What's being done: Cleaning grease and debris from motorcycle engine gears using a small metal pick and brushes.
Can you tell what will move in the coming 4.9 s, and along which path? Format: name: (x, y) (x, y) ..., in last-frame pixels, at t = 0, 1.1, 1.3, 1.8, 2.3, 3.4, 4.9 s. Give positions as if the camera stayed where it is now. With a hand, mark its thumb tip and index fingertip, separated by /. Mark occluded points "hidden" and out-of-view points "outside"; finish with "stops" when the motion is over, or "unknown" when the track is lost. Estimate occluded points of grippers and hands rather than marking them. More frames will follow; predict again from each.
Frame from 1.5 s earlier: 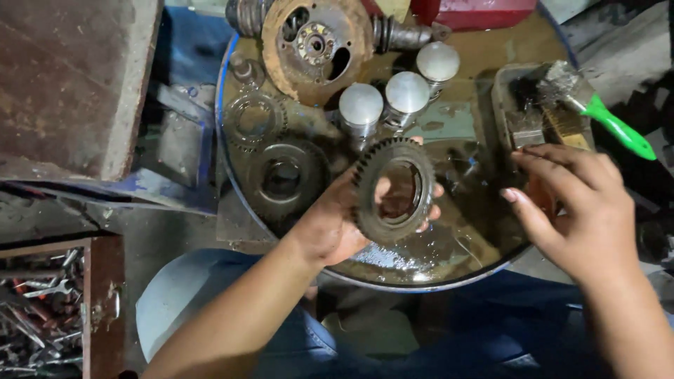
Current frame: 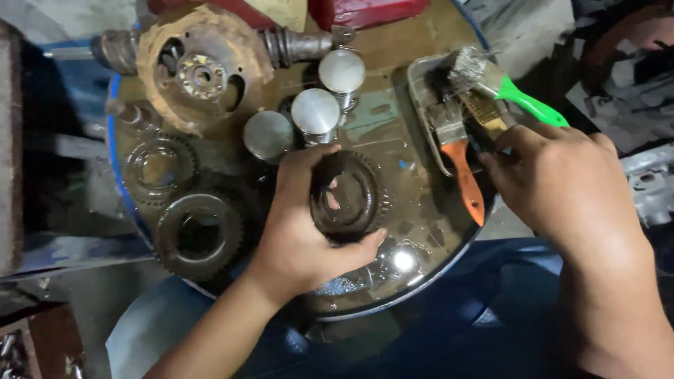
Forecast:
small steel ring gear: (347, 196) (324, 174) (327, 178) (331, 171) (333, 177) (319, 177) (314, 172)
small black wire brush: hidden (498, 109) (499, 111) (467, 123) (381, 189) (375, 182) (373, 172)
left hand: (379, 233)/(333, 152) (316, 167)/(314, 137) (314, 165)/(318, 136) (283, 152)/(333, 124) (277, 153)/(343, 127) (284, 163)/(323, 129) (275, 153)/(309, 129)
right hand: (488, 158)/(505, 143) (505, 147)/(511, 140) (514, 145)/(517, 138) (474, 147)/(474, 126) (393, 201)/(429, 200) (374, 197)/(404, 199) (372, 186)/(400, 193)

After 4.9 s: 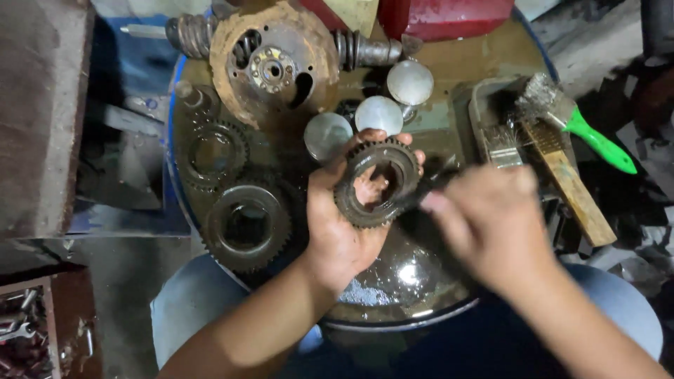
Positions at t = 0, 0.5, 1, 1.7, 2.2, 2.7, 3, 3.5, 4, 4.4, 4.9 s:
small steel ring gear: (377, 182) (382, 189) (377, 185) (380, 186) (377, 185) (383, 187) (380, 186) (379, 187) (386, 190) (388, 191) (389, 195)
small black wire brush: (430, 189) (390, 233) (427, 184) (400, 217) (429, 181) (386, 225) (386, 226) (434, 179) (399, 216) (431, 180) (410, 199)
left hand: (342, 157)/(379, 138) (350, 162)/(388, 148) (345, 158)/(383, 142) (354, 160)/(394, 143) (350, 160)/(386, 142) (357, 160)/(397, 144) (353, 156)/(394, 142) (350, 160)/(392, 139) (361, 165)/(401, 144) (364, 164)/(404, 144) (369, 171)/(409, 152)
right hand: (428, 203)/(454, 215) (396, 238)/(412, 238) (441, 189)/(466, 211) (400, 228)/(419, 231) (442, 183)/(466, 197) (395, 236)/(417, 236) (396, 229)/(414, 230) (448, 178)/(477, 200) (406, 224)/(433, 227) (449, 185)/(477, 196) (423, 208)/(444, 214)

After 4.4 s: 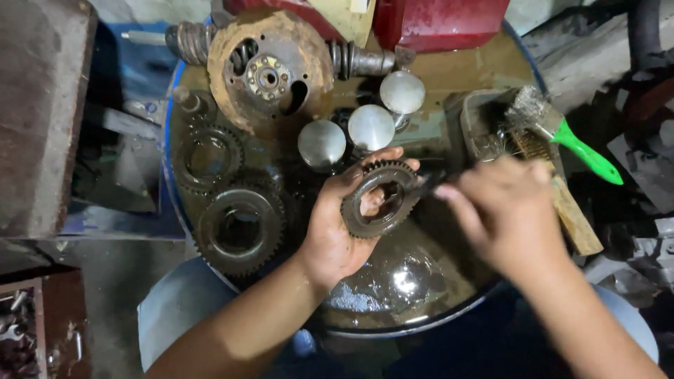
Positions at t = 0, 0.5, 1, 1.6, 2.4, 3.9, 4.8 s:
small steel ring gear: (380, 199) (382, 203) (389, 206) (393, 212) (392, 208) (390, 207) (410, 226)
small black wire brush: (423, 188) (402, 207) (417, 198) (396, 217) (402, 199) (386, 222) (424, 225)
left hand: (357, 171)/(397, 153) (361, 178)/(401, 161) (369, 177)/(411, 162) (384, 184)/(422, 178) (380, 182)/(414, 174) (379, 185)/(414, 178) (419, 202)/(442, 202)
right hand: (441, 194)/(468, 205) (414, 216)/(435, 222) (429, 204)/(458, 212) (410, 215)/(430, 221) (414, 203)/(441, 220) (398, 221)/(416, 225) (426, 224)/(455, 226)

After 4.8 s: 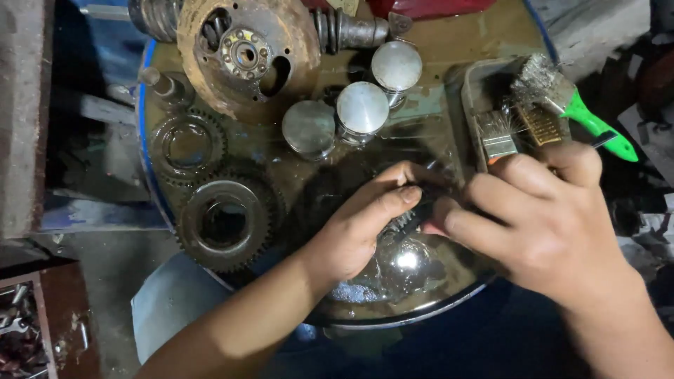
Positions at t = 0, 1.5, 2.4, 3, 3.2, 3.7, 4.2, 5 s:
small steel ring gear: (405, 218) (391, 215) (359, 182) (352, 176) (351, 176) (351, 174) (367, 187) (398, 212)
small black wire brush: (421, 216) (401, 218) (374, 226) (402, 187) (389, 208) (400, 191) (371, 217) (376, 253)
left hand: (415, 192)/(441, 190) (400, 183)/(416, 173) (327, 145)/(367, 132) (316, 145)/(355, 126) (312, 147)/(355, 128) (313, 143)/(355, 125) (345, 159)/(377, 142) (399, 191)/(438, 181)
right hand: (423, 215)/(455, 216) (415, 208)/(420, 223) (389, 233)/(398, 218) (410, 204)/(440, 215) (394, 220)/(418, 225) (409, 208)/(423, 206) (388, 225)/(411, 233) (400, 254)/(410, 247)

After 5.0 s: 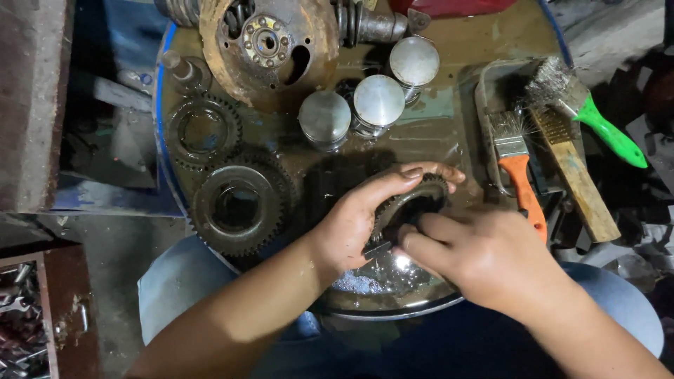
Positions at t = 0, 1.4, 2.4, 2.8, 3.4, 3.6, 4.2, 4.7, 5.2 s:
small steel ring gear: (409, 205) (404, 200) (396, 193) (388, 184) (376, 175) (373, 173) (377, 177) (404, 201) (405, 203)
small black wire brush: (383, 245) (406, 203) (397, 227) (402, 221) (389, 222) (427, 180) (391, 219) (421, 188) (435, 177)
left hand: (411, 185)/(450, 176) (404, 162)/(445, 165) (392, 157)/(430, 154) (377, 145)/(417, 141) (352, 137)/(399, 126) (345, 136)/(396, 119) (351, 140)/(400, 125) (393, 170)/(439, 151) (396, 170)/(442, 154)
right hand: (408, 247)/(417, 241) (420, 207)/(438, 203) (414, 240)/(438, 237) (419, 232)/(437, 223) (403, 231)/(429, 239) (439, 193)/(459, 196) (405, 231)/(420, 222) (436, 197)/(471, 223) (446, 190)/(480, 218)

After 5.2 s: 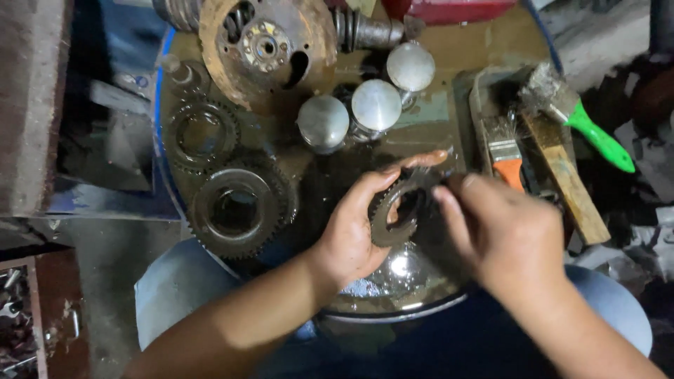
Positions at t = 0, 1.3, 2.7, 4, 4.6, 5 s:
small steel ring gear: (402, 206) (404, 204) (375, 193) (351, 163) (376, 180) (379, 181)
small black wire brush: (432, 181) (392, 222) (457, 174) (445, 172) (426, 193) (423, 192)
left hand: (394, 174)/(438, 159) (386, 174)/(438, 161) (332, 156)/(397, 149) (309, 127)/(366, 104) (350, 145)/(401, 123) (354, 145)/(400, 126)
right hand: (443, 194)/(476, 221) (404, 232)/(428, 235) (480, 200)/(456, 186) (474, 194)/(461, 177) (447, 202)/(455, 188) (442, 203)/(453, 192)

